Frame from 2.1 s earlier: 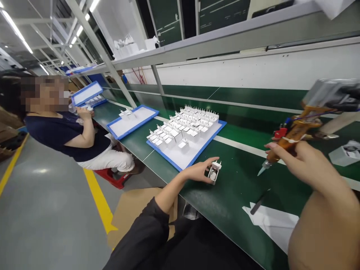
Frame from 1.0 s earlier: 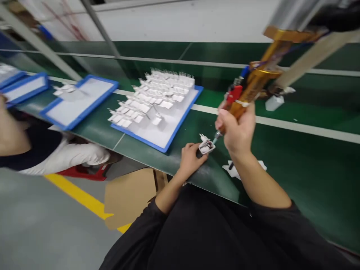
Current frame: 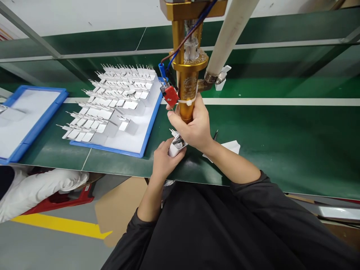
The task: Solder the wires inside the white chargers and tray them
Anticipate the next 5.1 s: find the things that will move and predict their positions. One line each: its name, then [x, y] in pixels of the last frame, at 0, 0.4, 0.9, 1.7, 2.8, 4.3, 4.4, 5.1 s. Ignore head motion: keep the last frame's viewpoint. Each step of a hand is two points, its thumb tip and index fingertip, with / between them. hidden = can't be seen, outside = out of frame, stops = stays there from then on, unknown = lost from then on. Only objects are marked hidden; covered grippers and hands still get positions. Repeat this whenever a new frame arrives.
gold dispensing gun with red switch: [188, 84] [188, 84] [187, 85] [188, 91] [196, 74] [197, 76] [197, 74] [198, 81]
white charger: [177, 146] [177, 146] [180, 148] [183, 148] [170, 145] [121, 126] hidden hidden
white charger: [124, 124] [124, 124] [124, 124] [124, 124] [124, 124] [124, 124] [132, 126] [127, 115]
left hand: [183, 149]/[178, 142] [184, 150]/[179, 144] [187, 150]/[182, 145] [194, 149]/[185, 142] [172, 143]/[171, 136] [140, 129]/[130, 121] [141, 130]/[129, 118] [134, 121]/[121, 106]
right hand: [168, 114]/[174, 103] [168, 114]/[173, 101] [160, 121]/[173, 101] [167, 121]/[172, 108] [179, 97]/[182, 93] [180, 103]/[185, 96] [180, 103]/[185, 96] [181, 104]/[186, 99]

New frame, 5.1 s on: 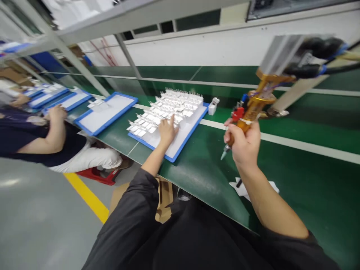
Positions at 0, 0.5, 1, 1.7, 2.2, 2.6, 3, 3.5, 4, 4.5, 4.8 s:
gold dispensing gun with red switch: [253, 111] [253, 113] [278, 94] [265, 106] [256, 115] [251, 111] [246, 114] [242, 116] [242, 115] [241, 119] [241, 119]
white charger: [213, 108] [213, 108] [216, 98] [204, 157] [205, 162] [213, 165] [209, 162] [209, 163] [210, 163] [216, 168] [216, 166]
left hand: [177, 128]/[172, 115] [185, 123]/[182, 107] [219, 110]/[212, 94] [204, 162]/[208, 141] [205, 161]/[202, 149] [214, 172]/[210, 161] [212, 169]/[209, 157] [212, 169]/[210, 158] [212, 169]/[209, 160] [224, 173]/[217, 166] [224, 171]/[215, 165]
right hand: [231, 125]/[236, 122] [232, 125]/[239, 123] [253, 108]/[258, 107] [243, 118]/[251, 114] [232, 128]/[241, 122] [223, 127]/[231, 123] [211, 133]/[226, 126] [214, 135]/[223, 127] [211, 136]/[222, 126] [208, 139]/[220, 130] [212, 138]/[222, 129]

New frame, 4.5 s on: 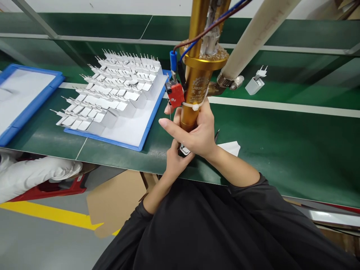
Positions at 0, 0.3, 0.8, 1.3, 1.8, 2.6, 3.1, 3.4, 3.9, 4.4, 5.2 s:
gold dispensing gun with red switch: [197, 86] [197, 87] [200, 82] [213, 65] [213, 65] [210, 65] [210, 70] [212, 67] [226, 54] [223, 58] [217, 63]
white charger: [184, 149] [184, 148] [183, 143] [170, 147] [170, 142] [174, 145] [143, 134] [124, 112] hidden hidden hidden
white charger: [255, 85] [255, 85] [255, 85] [255, 85] [255, 85] [255, 85] [255, 85] [255, 85] [255, 85] [189, 63] [175, 146]
left hand: [194, 151]/[186, 146] [194, 150]/[185, 145] [192, 148]/[184, 142] [173, 149]/[169, 144] [173, 141]/[172, 133] [178, 150]/[173, 138] [144, 127]/[141, 123] [141, 116]/[129, 106] [177, 96]/[166, 73] [180, 93]/[174, 71] [174, 146]/[172, 139]
right hand: [161, 122]/[175, 106] [168, 120]/[177, 105] [171, 117]/[178, 103] [186, 87]/[193, 83] [182, 91]/[191, 82] [182, 91]/[192, 83] [183, 95]/[192, 86] [185, 95]/[192, 88] [201, 80]/[206, 77] [200, 79]/[204, 77] [193, 85]/[197, 83]

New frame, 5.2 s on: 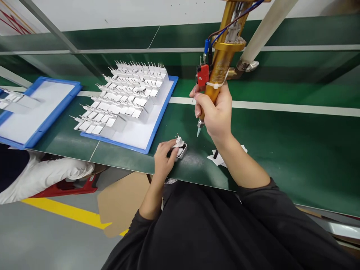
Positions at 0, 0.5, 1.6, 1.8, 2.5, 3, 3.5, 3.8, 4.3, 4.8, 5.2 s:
gold dispensing gun with red switch: [220, 69] [203, 91] [199, 91] [201, 93] [202, 96] [216, 84] [301, 92] [347, 97] stops
white charger: [180, 149] [183, 150] [182, 152] [186, 152] [189, 151] [186, 149] [198, 157] [203, 160] stops
black tweezers: [216, 154] [216, 154] [216, 154] [216, 154] [216, 154] [216, 154] [216, 154] [219, 147] [239, 154] [226, 174] [224, 178]
left hand: [179, 149]/[178, 142] [187, 155]/[184, 143] [187, 156]/[182, 148] [193, 155]/[187, 149] [201, 153]/[190, 141] [194, 152]/[188, 145] [202, 158]/[201, 151] [207, 162]/[206, 153] [207, 163]/[202, 153] stops
right hand: [197, 91]/[201, 89] [169, 123]/[182, 105] [167, 125]/[179, 109] [166, 126]/[179, 112] [172, 124]/[181, 114] [195, 108]/[197, 101] unknown

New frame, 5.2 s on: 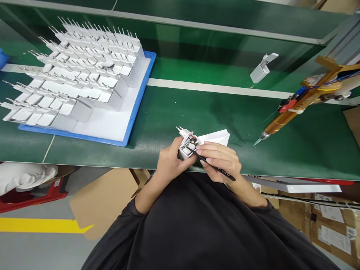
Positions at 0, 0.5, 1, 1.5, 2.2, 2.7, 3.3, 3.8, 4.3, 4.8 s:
gold dispensing gun with red switch: [304, 101] [304, 101] [304, 101] [286, 77] [230, 24] [229, 29] [229, 33] [245, 27] [242, 27] [231, 29]
white charger: [189, 147] [181, 142] [169, 137] [170, 138] [174, 142] [173, 142] [75, 113] hidden hidden hidden
white charger: [260, 72] [260, 72] [260, 72] [260, 72] [260, 72] [260, 72] [260, 72] [260, 72] [199, 47] [175, 128]
black tweezers: [211, 164] [231, 138] [189, 138] stops
left hand: [193, 153]/[188, 140] [183, 149]/[181, 137] [173, 136]/[170, 124] [171, 140]/[170, 123] [179, 145]/[174, 136] [178, 146]/[175, 133] [101, 112]/[80, 101] [151, 84]/[137, 53] [188, 73]/[183, 53] [166, 143]/[161, 117]
right hand: [202, 163]/[208, 167] [220, 141]/[220, 137] [232, 122]/[224, 113] [257, 92]/[265, 86] [203, 46]/[205, 48] [205, 48]/[206, 47] [204, 63]/[209, 59] [216, 56]/[217, 54] [215, 51]/[214, 54] [203, 55]/[207, 51]

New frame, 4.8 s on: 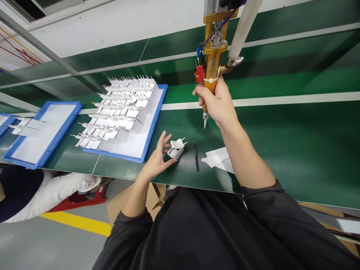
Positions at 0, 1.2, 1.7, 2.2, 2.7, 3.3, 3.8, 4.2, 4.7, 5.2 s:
gold dispensing gun with red switch: [213, 67] [180, 106] [180, 109] [178, 108] [175, 115] [179, 109] [267, 97] [301, 96] stops
white charger: [176, 150] [178, 158] [179, 157] [181, 157] [187, 159] [185, 154] [188, 164] [188, 170] stops
black tweezers: [196, 156] [196, 156] [196, 156] [196, 156] [196, 156] [196, 156] [196, 156] [195, 151] [213, 180] [206, 183]
left hand: [176, 159]/[171, 136] [186, 157]/[182, 148] [186, 157]/[183, 149] [191, 157]/[185, 152] [198, 159]/[189, 154] [194, 158]/[187, 151] [191, 166]/[189, 158] [189, 171]/[190, 163] [190, 173]/[185, 162] [193, 174]/[187, 162]
right hand: [197, 86]/[201, 82] [163, 130]/[175, 122] [168, 129]/[176, 123] [158, 136]/[173, 123] [163, 139]/[171, 127] [173, 130]/[174, 117] [244, 119]/[275, 96] [200, 164]/[194, 161] [213, 175]/[213, 175] [209, 183]/[205, 184]

